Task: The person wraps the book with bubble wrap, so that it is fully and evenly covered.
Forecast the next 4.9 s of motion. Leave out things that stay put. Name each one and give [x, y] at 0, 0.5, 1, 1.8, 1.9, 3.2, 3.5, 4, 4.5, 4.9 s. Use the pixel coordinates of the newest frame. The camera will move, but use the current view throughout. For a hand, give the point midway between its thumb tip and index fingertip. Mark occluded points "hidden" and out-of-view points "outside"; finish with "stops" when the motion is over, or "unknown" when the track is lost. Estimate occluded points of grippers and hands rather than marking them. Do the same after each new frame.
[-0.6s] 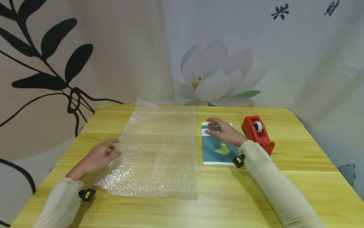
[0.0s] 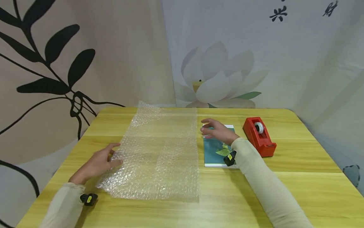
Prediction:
left hand: [119, 152] [120, 158] [118, 159] [118, 153] [116, 152] [117, 141] [119, 138] [122, 134] [123, 134] [135, 134]
right hand: [197, 125] [192, 126] [188, 127] [191, 134] [190, 134] [190, 144] [190, 148] [190, 149] [191, 145] [197, 142]

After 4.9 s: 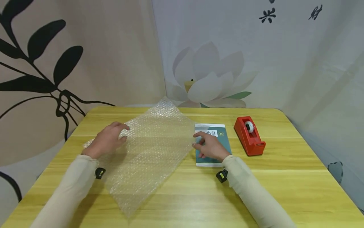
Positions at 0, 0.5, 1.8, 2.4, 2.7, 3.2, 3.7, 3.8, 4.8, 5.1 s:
teal paperback book: [213, 144] [213, 144] [213, 144] [214, 145] [216, 145] [217, 146] [220, 142] [222, 140] [204, 134] [195, 135]
left hand: [126, 134] [151, 141] [199, 159] [206, 164] [207, 156] [208, 153] [211, 148] [210, 148] [188, 145] [180, 147]
right hand: [189, 141] [201, 139] [223, 146] [223, 151] [225, 151] [226, 153] [227, 148] [228, 146] [211, 139] [204, 142]

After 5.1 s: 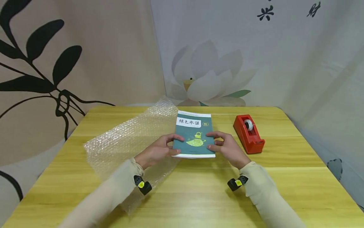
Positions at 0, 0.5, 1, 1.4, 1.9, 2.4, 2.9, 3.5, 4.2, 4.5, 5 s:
teal paperback book: [194, 134] [182, 135] [174, 136] [169, 135] [164, 135] [159, 136] [157, 135] stops
left hand: [179, 146] [167, 147] [159, 148] [155, 148] [149, 147] [144, 147] [142, 147] [140, 146] stops
right hand: [203, 140] [192, 142] [184, 142] [180, 144] [173, 145] [168, 145] [165, 145] [162, 146] [161, 145] stops

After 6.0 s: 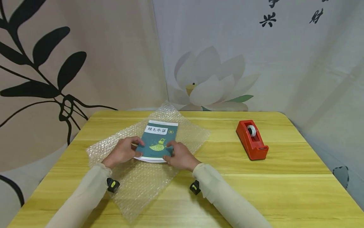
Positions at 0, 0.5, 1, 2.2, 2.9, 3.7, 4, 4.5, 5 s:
clear bubble wrap sheet: [146, 155] [146, 155] [146, 155] [146, 155] [146, 156] [147, 153] [148, 150] [149, 146] [150, 145]
left hand: [141, 151] [140, 152] [138, 152] [131, 165] [127, 188] [129, 182] [126, 174] [125, 159] [132, 145]

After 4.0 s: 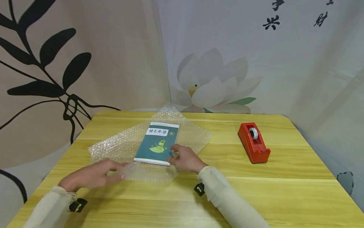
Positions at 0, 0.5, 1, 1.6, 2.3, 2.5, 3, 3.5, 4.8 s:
clear bubble wrap sheet: [149, 151] [150, 147] [152, 145] stops
left hand: [127, 174] [126, 159] [134, 145] [137, 139] [140, 140] [140, 141] [141, 141] stops

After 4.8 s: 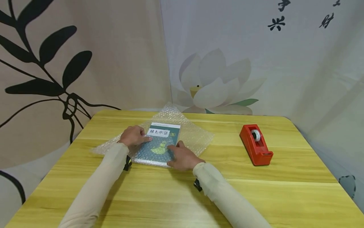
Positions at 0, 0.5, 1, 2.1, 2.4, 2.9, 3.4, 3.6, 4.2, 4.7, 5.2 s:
left hand: [144, 140] [144, 139] [145, 131] [154, 114] [157, 113] [158, 117] [155, 125] [154, 128] [154, 134] [155, 137] [156, 138]
right hand: [163, 155] [164, 156] [163, 156] [163, 156] [164, 156] [163, 156] [163, 156] [163, 156] [163, 156] [162, 155] [161, 148]

